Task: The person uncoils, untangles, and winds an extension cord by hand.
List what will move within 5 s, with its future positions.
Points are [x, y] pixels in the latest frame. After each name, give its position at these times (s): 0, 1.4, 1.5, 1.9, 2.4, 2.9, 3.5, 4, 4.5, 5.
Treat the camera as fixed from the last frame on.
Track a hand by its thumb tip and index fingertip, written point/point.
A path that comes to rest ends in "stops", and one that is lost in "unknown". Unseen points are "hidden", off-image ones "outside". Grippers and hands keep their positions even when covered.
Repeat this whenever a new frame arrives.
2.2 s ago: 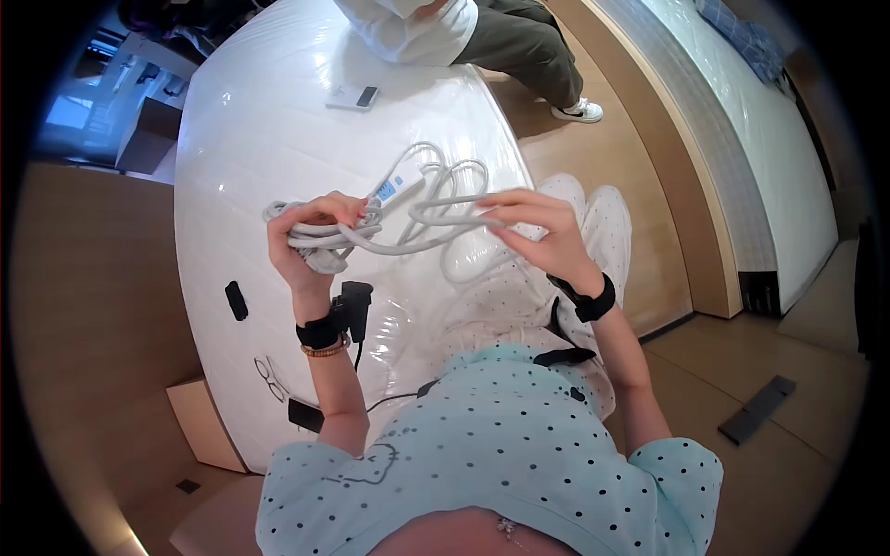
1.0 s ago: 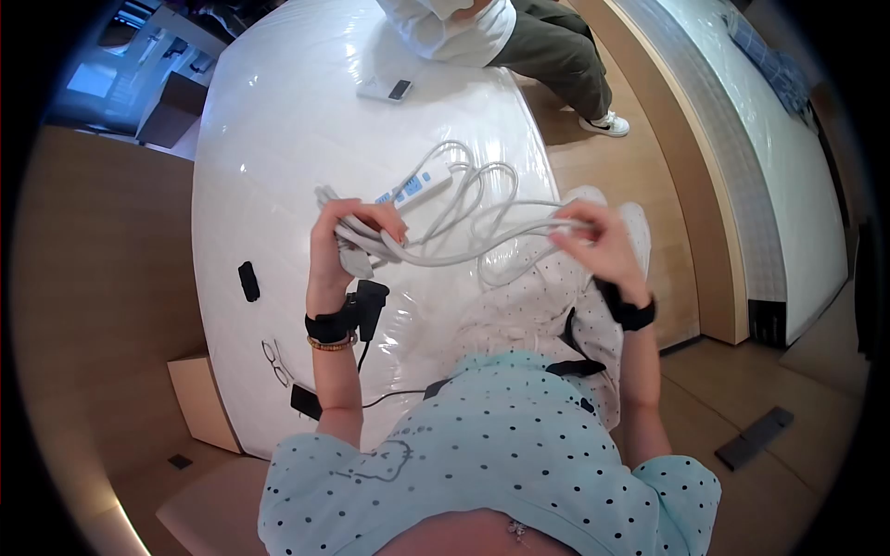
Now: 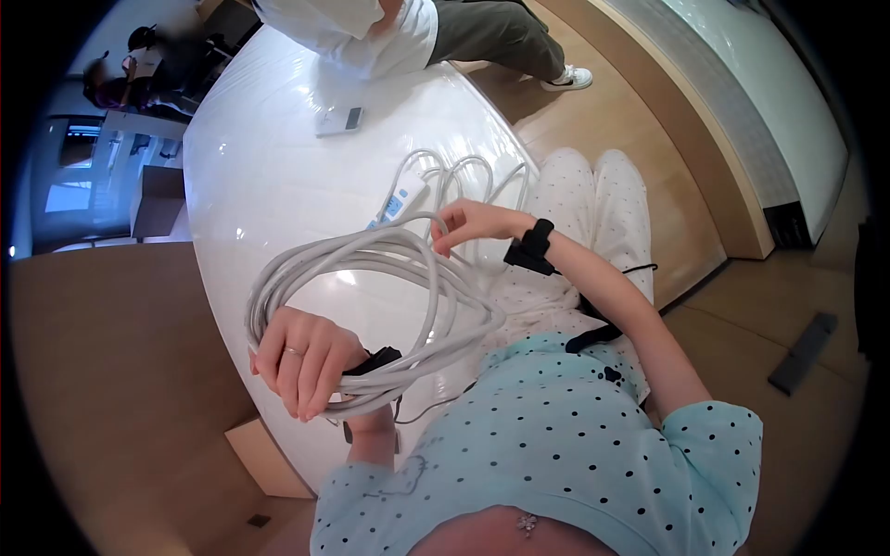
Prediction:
white power strip with long gray extension cord: [378, 285] [332, 256] [328, 260] [358, 249] [392, 238] [400, 233] [394, 243] [396, 268] [354, 284] [379, 272]
left hand: [251, 373]/[286, 393] [264, 346]/[289, 354] [256, 353]/[278, 362] [325, 331]/[345, 331] [437, 265]/[414, 160] [382, 219]/[428, 239] [324, 256]/[369, 280] [356, 271]/[386, 314] [238, 335]/[286, 360] [274, 282]/[291, 306]
right hand: [438, 246]/[442, 249] [494, 214]/[477, 198] [501, 229]/[475, 210] [478, 260]/[458, 248] [467, 252]/[438, 192] [479, 258]/[479, 189] [533, 140]/[520, 145] [524, 129]/[534, 124] [603, 112]/[612, 101] [468, 234]/[441, 223]

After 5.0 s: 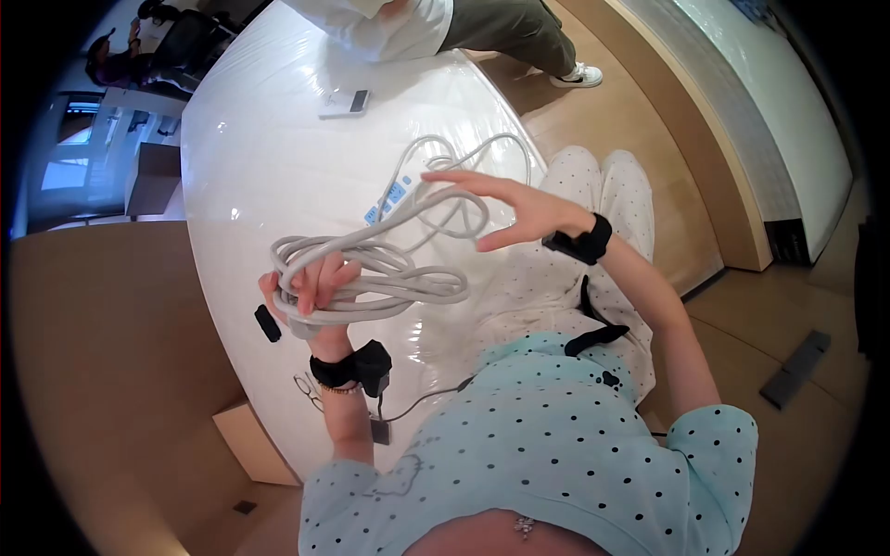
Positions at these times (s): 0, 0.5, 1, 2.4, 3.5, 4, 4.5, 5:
white power strip with long gray extension cord: [382, 264] [426, 272] [443, 267] [312, 280] [424, 253] [444, 277] [434, 264] [422, 261]
left hand: [268, 271]/[286, 297] [374, 309]/[406, 366] [402, 298]/[417, 355] [201, 377]/[233, 389] [422, 237]/[473, 222] [414, 229]/[436, 234] [385, 233]/[448, 233] [397, 256]/[449, 295]
right hand: [478, 229]/[450, 216] [459, 57]/[447, 80] [394, 71]/[415, 98] [500, 230]/[507, 227] [476, 284]/[475, 276] [501, 306]/[491, 284] [550, 253]/[528, 200] [582, 161]/[595, 184]

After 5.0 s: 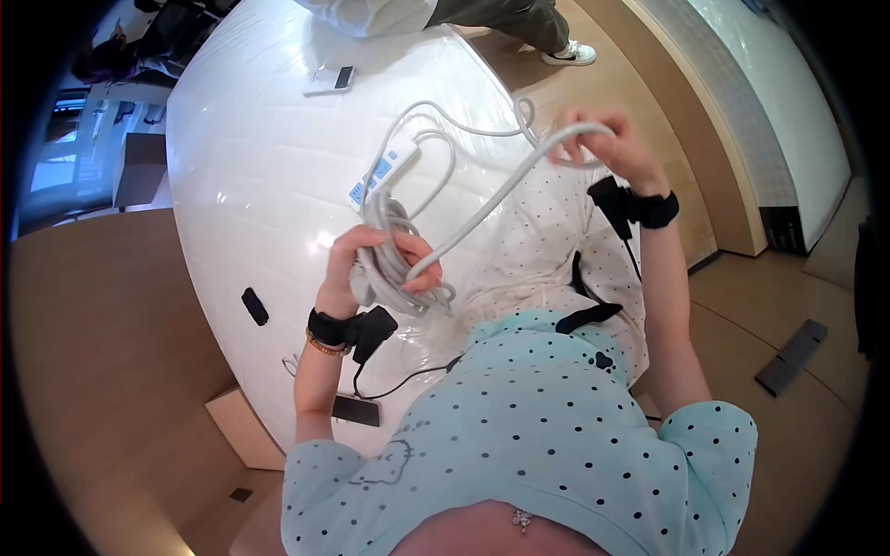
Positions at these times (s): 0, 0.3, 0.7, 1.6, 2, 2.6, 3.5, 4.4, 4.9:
white power strip with long gray extension cord: [403, 236] [436, 259] [406, 243] [327, 257] [323, 238] [351, 222] [363, 204] [440, 259] [387, 199]
left hand: [376, 231]/[433, 272] [416, 286]/[420, 329] [337, 380]/[355, 364] [220, 372]/[252, 370] [221, 328]/[261, 329] [419, 282]/[412, 258] [431, 219]/[451, 198] [445, 270]/[467, 283] [444, 203]/[439, 239]
right hand: [576, 129]/[590, 155] [416, 76]/[439, 97] [416, 204]/[426, 199] [474, 190]/[489, 194] [469, 245]/[472, 242] [443, 214]/[434, 204] [515, 262]/[520, 257] [466, 234]/[457, 208] [501, 152]/[488, 126]

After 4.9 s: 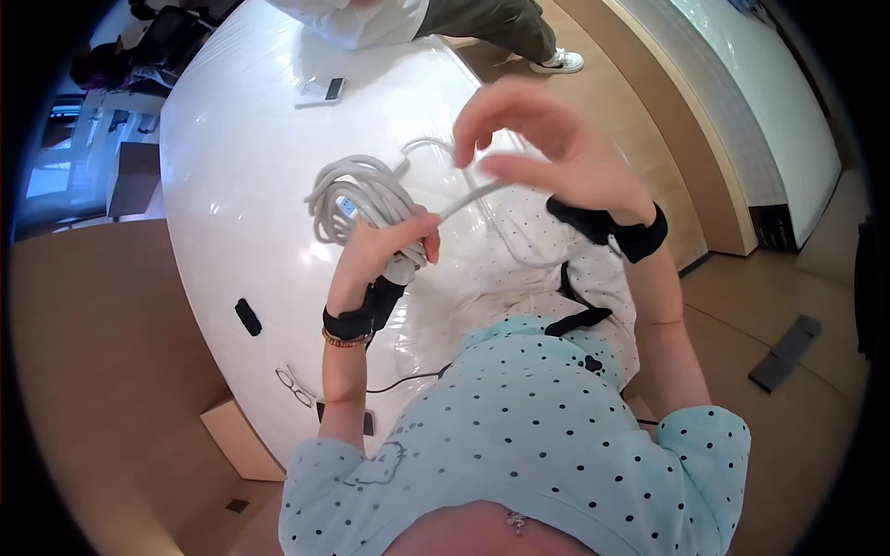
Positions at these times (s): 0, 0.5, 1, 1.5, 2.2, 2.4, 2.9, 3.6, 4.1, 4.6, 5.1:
white power strip with long gray extension cord: [375, 208] [348, 216] [396, 262] [332, 269] [304, 270] [307, 268] [303, 220] [272, 241] [275, 230] [323, 212] [391, 240]
left hand: [430, 213]/[426, 247] [329, 217]/[349, 258] [353, 355]/[369, 362] [212, 394]/[253, 395] [186, 384]/[223, 390] [184, 352]/[219, 369] [230, 301]/[263, 304] [320, 372]/[334, 333] [342, 228]/[342, 232] [387, 204]/[398, 193] [427, 253]/[434, 268]
right hand: [482, 161]/[469, 137] [519, 144]/[529, 120] [378, 86]/[412, 99] [453, 207]/[464, 209] [499, 144]/[503, 153] [509, 141]/[516, 150] [460, 230]/[455, 221] [459, 234]/[457, 226] [498, 233]/[488, 223] [480, 262]/[467, 254] [458, 239]/[457, 218]

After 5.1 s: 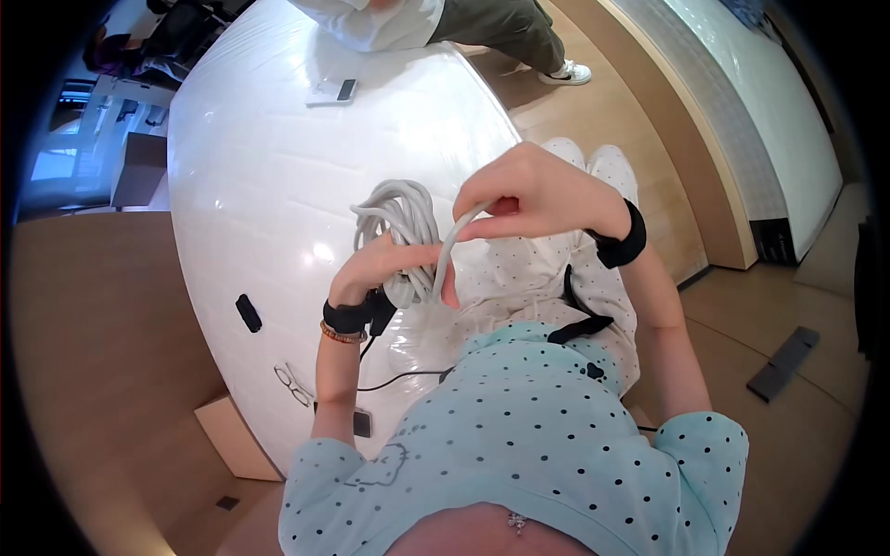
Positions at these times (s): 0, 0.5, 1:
white power strip with long gray extension cord: [406, 236] [427, 249] [388, 268]
left hand: [441, 250]/[446, 267] [424, 319]/[425, 334] [282, 326]/[312, 353]
right hand: [472, 237]/[473, 218] [464, 201]/[448, 172] [453, 229]/[437, 207]

